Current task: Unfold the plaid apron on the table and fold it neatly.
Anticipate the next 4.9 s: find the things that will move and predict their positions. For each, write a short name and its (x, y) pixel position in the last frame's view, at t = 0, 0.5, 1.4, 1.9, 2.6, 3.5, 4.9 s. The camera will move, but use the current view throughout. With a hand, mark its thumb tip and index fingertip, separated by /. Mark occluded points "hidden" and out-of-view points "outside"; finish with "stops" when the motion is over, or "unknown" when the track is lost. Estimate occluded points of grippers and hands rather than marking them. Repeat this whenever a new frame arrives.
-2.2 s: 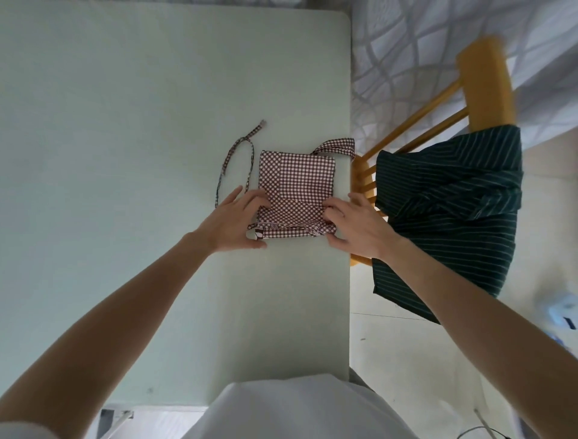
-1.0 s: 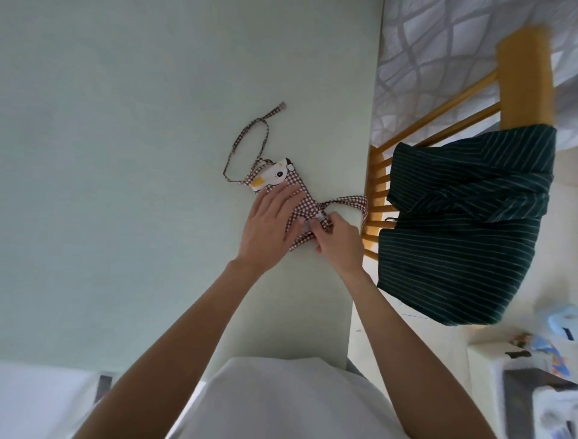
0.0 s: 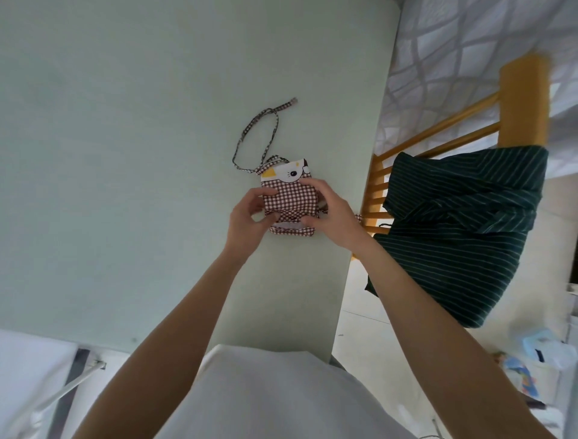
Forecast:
red plaid apron: (290, 197) (289, 229) (328, 195) (344, 235) (299, 260) (325, 237) (226, 237)
left hand: (276, 218)/(275, 194) (275, 242)/(272, 228) (309, 258)/(312, 245) (272, 311)/(273, 320) (286, 304)/(295, 294) (227, 258)/(228, 246) (190, 254)/(193, 261)
right hand: (300, 218)/(299, 182) (304, 243)/(306, 223) (336, 220)/(331, 214) (358, 250)/(359, 247) (319, 311)/(307, 271) (347, 279)/(340, 242) (241, 241)/(239, 231)

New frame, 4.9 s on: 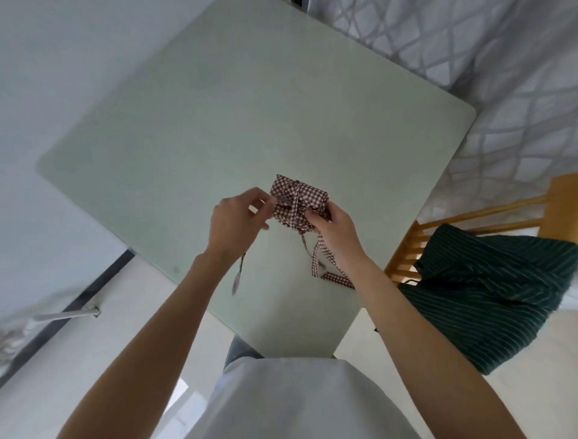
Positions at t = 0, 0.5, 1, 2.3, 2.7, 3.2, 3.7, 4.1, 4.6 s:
red plaid apron: (299, 202) (307, 193) (304, 190) (297, 186) (305, 206) (297, 206) (291, 209) (289, 202) (290, 202)
left hand: (274, 198)/(272, 206) (298, 204)/(301, 198) (300, 231)/(297, 228) (292, 219)/(291, 212) (292, 206)/(291, 199) (286, 200)/(287, 199) (271, 197)/(277, 199) (260, 190)/(248, 207) (250, 201)/(250, 204)
right hand: (305, 212)/(305, 206) (322, 196)/(328, 180) (305, 214)/(301, 199) (290, 204)/(293, 207) (292, 196)/(293, 200) (296, 192)/(290, 190) (285, 204)/(283, 201) stops

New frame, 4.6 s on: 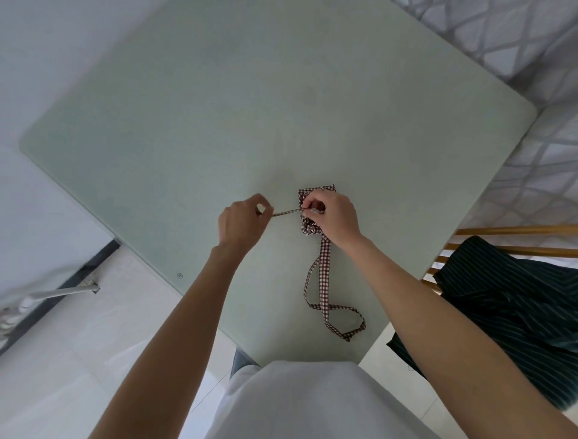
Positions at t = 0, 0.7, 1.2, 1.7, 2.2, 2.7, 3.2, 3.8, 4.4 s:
red plaid apron: (313, 209) (313, 211) (303, 211) (300, 209) (303, 215) (300, 214) (298, 211) (296, 210) (298, 214)
left hand: (267, 205)/(267, 208) (278, 206)/(280, 205) (284, 206)/(285, 208) (288, 195)/(292, 189) (294, 210)/(290, 202) (289, 209)/(289, 208) (286, 208)/(292, 210) (270, 213)/(271, 211) (324, 303)/(320, 293)
right hand: (304, 213)/(304, 208) (314, 211)/(323, 201) (307, 189)/(298, 195) (290, 204)/(293, 200) (290, 203)/(289, 207) (299, 209)/(306, 196) (291, 213)/(291, 206) (306, 221)/(313, 216) (330, 306)/(342, 287)

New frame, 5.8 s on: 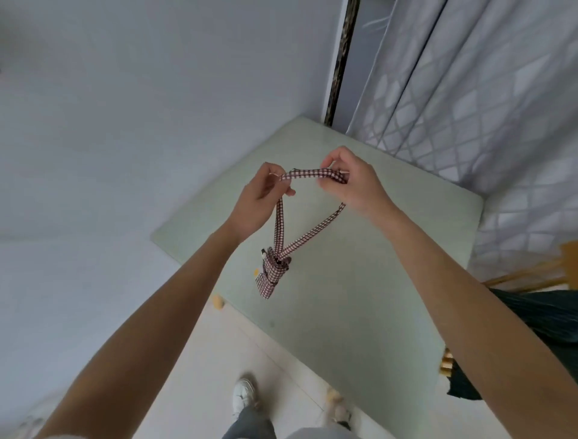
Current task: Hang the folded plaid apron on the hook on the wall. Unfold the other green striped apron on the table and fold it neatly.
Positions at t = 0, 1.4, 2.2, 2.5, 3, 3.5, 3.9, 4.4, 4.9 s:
red plaid apron: (272, 272) outside (75, 15) (83, 26) outside hidden hidden hidden hidden
green striped apron: (533, 330) (533, 330) (533, 330) (533, 330) (533, 330) (533, 330) (533, 330) (561, 322) (552, 300)
left hand: (287, 181)/(287, 181) outside outside outside outside (304, 250)/(308, 244) (514, 349)/(502, 313) outside/(568, 295) (552, 296)/(538, 283)
right hand: (319, 182)/(324, 173) outside (94, 2)/outside (78, 19)/outside (134, 17)/(133, 12) (350, 273)/(342, 266) (543, 364)/(548, 336) outside outside

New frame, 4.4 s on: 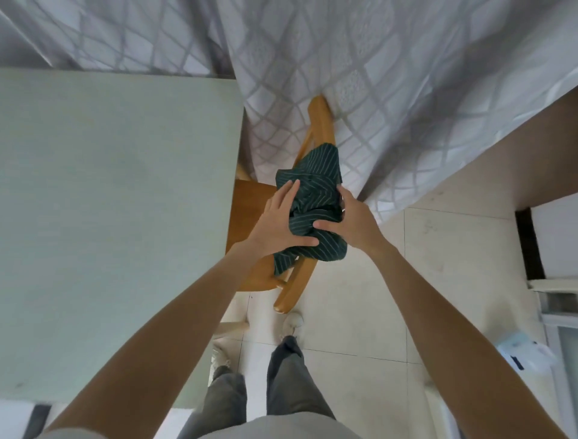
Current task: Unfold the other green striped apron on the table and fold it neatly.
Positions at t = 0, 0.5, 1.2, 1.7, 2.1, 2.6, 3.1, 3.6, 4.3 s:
green striped apron: (313, 204) (266, 203) (39, 259) (69, 291) (41, 295) outside (52, 256) (56, 261) (71, 242)
left hand: (319, 240)/(295, 181) (250, 206)/(243, 193) outside outside/(6, 296) outside outside outside outside (12, 198)/outside
right hand: (312, 222)/(336, 184) (259, 176)/(265, 167) (17, 253)/(17, 231) (68, 304)/(72, 284) (34, 262)/(42, 253) (6, 132)/(13, 130) (54, 185)/(52, 172) (53, 166)/(54, 151) (77, 129)/(76, 125)

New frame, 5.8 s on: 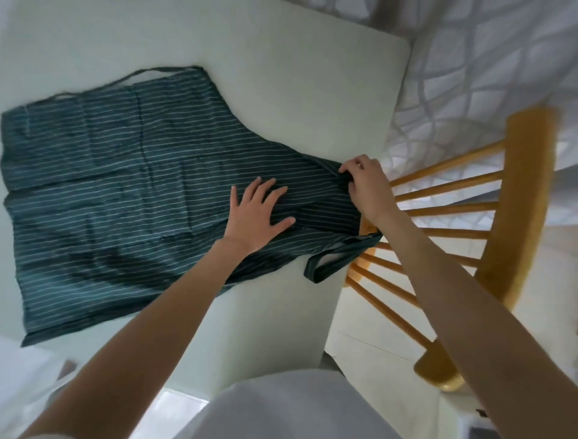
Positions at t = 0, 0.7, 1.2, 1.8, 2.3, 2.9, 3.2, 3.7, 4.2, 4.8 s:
green striped apron: (172, 199) (191, 200) (185, 223) (172, 231) (152, 210) (143, 212) (128, 230) (123, 285) (131, 333) (105, 339)
left hand: (292, 218)/(283, 183) (263, 280)/(257, 263) (225, 320)/(235, 304) (152, 331)/(135, 301) (105, 255)/(108, 236) (100, 255)/(104, 247) (73, 303)/(77, 295) (78, 377)/(78, 366) (70, 430)/(75, 420) (4, 376)/(2, 370)
right hand: (354, 182)/(343, 170) (345, 251)/(335, 233) (348, 298)/(348, 282) (218, 305)/(209, 292) (225, 236)/(224, 225) (135, 275)/(145, 261) (175, 300)/(164, 292) (221, 346)/(212, 339) (235, 415)/(236, 404) (220, 324)/(229, 310)

